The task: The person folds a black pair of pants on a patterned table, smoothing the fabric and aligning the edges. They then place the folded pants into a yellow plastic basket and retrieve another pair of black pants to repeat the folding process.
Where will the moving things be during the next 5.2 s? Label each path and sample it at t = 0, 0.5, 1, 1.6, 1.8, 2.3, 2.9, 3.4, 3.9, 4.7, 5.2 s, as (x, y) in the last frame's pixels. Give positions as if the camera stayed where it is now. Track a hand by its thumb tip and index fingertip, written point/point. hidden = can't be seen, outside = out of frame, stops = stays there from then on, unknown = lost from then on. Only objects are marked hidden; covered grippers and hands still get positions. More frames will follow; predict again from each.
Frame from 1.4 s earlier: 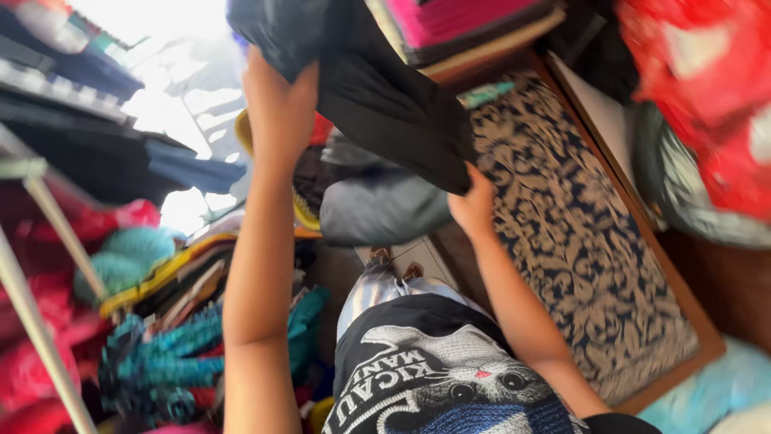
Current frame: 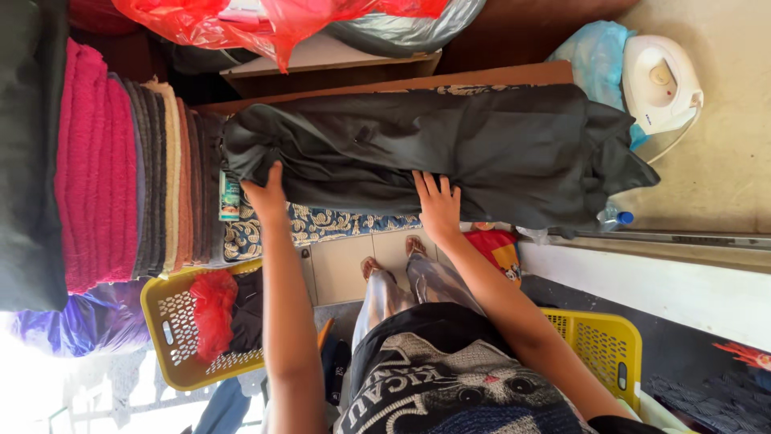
black pants: (428, 151) (427, 145) (452, 132) (466, 110) (470, 119) (467, 129) (452, 125) (430, 120) (400, 134) (418, 136) (411, 139)
left hand: (278, 163)/(249, 165) (394, 171)/(383, 138) (403, 170)/(392, 136) (411, 168)/(395, 135) (411, 177)/(397, 138) (396, 177)/(375, 142) (322, 165)/(311, 143) (338, 100)/(326, 72) (305, 105)/(306, 92) (337, 143)/(347, 119) (362, 173)/(385, 144)
right hand: (428, 203)/(417, 170) (450, 202)/(439, 172) (564, 183)/(590, 129) (614, 83)/(607, 42) (612, 157)/(601, 108) (561, 193)/(585, 133) (507, 114)/(507, 81) (466, 125)/(475, 120) (492, 109)/(520, 78) (526, 129)/(529, 110) (520, 171)/(507, 138)

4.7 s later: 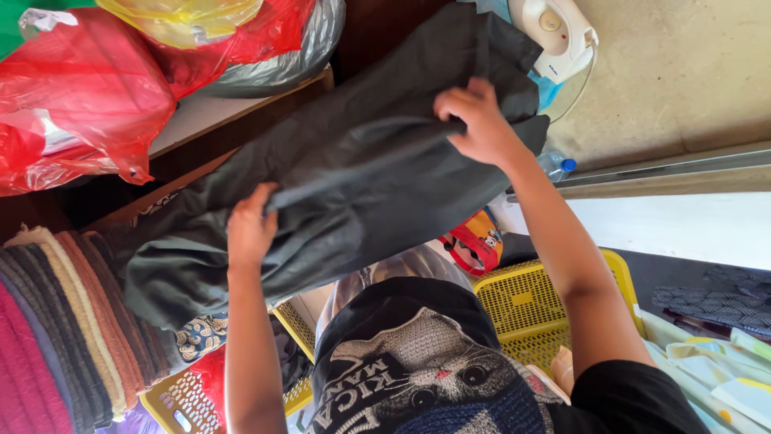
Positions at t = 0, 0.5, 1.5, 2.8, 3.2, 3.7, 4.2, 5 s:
black pants: (347, 181) (349, 177) (351, 176) (348, 174) (343, 176) (346, 163) (346, 162) (365, 156)
left hand: (274, 212)/(274, 186) (312, 228)/(323, 194) (282, 190)/(277, 169) (409, 134)/(401, 102) (410, 131)/(403, 98) (407, 130)/(401, 97) (418, 130)/(416, 94) (383, 155)/(372, 123)
right hand: (453, 137)/(447, 120) (469, 168)/(446, 141) (467, 129)/(465, 89) outside (520, 47)/(509, 3) (524, 31)/(528, 9) (517, 37)/outside (453, 141)/(460, 97)

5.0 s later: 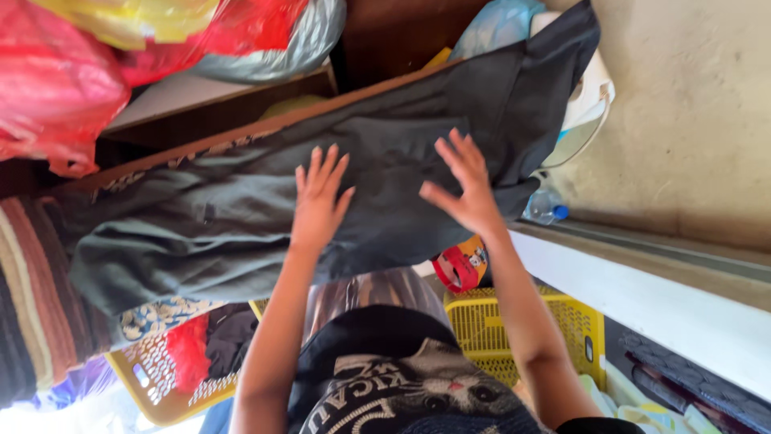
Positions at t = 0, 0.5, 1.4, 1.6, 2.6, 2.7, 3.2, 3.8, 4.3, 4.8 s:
black pants: (331, 193) (319, 195) (312, 191) (317, 180) (346, 169) (348, 166) (339, 152) (329, 143) (317, 141) (318, 151)
left hand: (354, 191)/(345, 156) (318, 250)/(299, 214) (293, 264)/(306, 242) (291, 236)/(286, 230) (322, 168)/(314, 151) (339, 189)/(330, 172) (296, 208)/(297, 198) (247, 209)/(246, 184) (250, 204)/(238, 171) (250, 207)/(226, 155)
right hand: (426, 191)/(439, 146) (403, 224)/(420, 174) (468, 226)/(472, 205) (498, 183)/(483, 158) (429, 186)/(430, 152) (427, 190)/(423, 164) (459, 185)/(451, 165) (491, 136)/(484, 115) (435, 126)/(414, 108) (398, 164)/(377, 94)

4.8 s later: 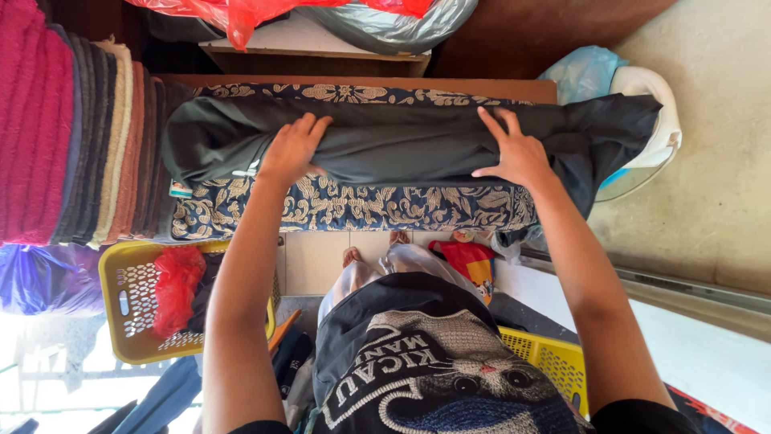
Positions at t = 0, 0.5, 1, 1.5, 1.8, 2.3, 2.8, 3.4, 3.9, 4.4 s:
black pants: (410, 142) (406, 99) (398, 162) (391, 117) (384, 136) (380, 163) (380, 168) (373, 173) (378, 169) (387, 180)
left hand: (323, 171)/(325, 116) (277, 128)/(291, 93) (253, 183)/(280, 151) (256, 158)/(276, 117) (227, 192)/(253, 153) (192, 205)/(195, 163) (190, 198)/(185, 191) (173, 210)/(125, 188) (312, 187)/(306, 156) (357, 191)/(346, 167)
right hand: (475, 180)/(482, 113) (527, 105)/(525, 83) (482, 204)/(478, 160) (505, 137)/(503, 89) (507, 185)/(490, 148) (497, 234)/(494, 187) (297, 241)/(283, 195) (287, 215)/(290, 177) (442, 219)/(459, 198) (531, 219)/(556, 211)

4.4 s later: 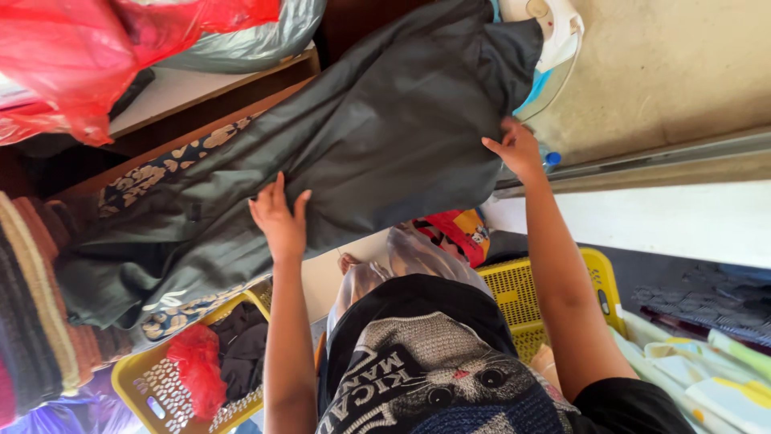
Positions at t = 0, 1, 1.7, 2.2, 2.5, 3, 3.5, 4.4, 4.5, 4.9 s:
black pants: (331, 169) (343, 141) (337, 141) (326, 157) (326, 168) (320, 168) (318, 169) (307, 170) stops
left hand: (306, 193)/(284, 176) (274, 153)/(274, 167) (374, 128)/(362, 108) (363, 156)/(360, 145) (363, 162)/(344, 147) (244, 195)/(246, 188) (189, 223)/(153, 195) (93, 205)/(91, 209) (84, 208)/(87, 205) (126, 209)/(114, 187)
right hand: (484, 141)/(504, 122) (521, 76)/(526, 78) (459, 100)/(443, 69) (486, 108)/(479, 99) (467, 132)/(459, 91) (353, 181)/(340, 142) (285, 225)/(257, 188) (273, 210)/(254, 179) (273, 210)/(254, 179) (247, 224)/(225, 182)

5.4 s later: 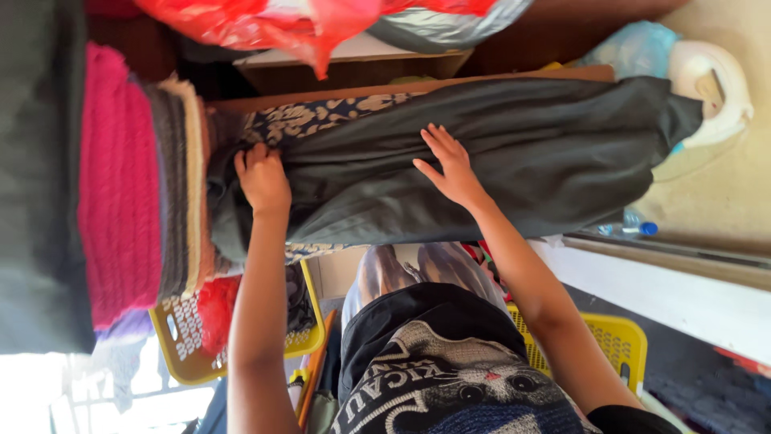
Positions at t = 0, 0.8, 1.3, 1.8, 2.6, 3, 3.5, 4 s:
black pants: (446, 163) (447, 166) (474, 161) (502, 148) (509, 143) (500, 141) (511, 138) (475, 138)
left hand: (276, 169)/(275, 150) (466, 146)/(452, 117) (526, 148)/(514, 110) (548, 163)/(544, 153) (531, 117)/(531, 81) (522, 201)/(547, 160) (536, 194)/(534, 152) (511, 147)/(513, 122)
right hand: (418, 161)/(427, 130) (631, 115)/(658, 113) (710, 112)/(764, 73) (625, 174)/(630, 155) (608, 163)/(625, 117) (623, 199)/(621, 152) (632, 199)/(629, 153) (595, 137)/(605, 117)

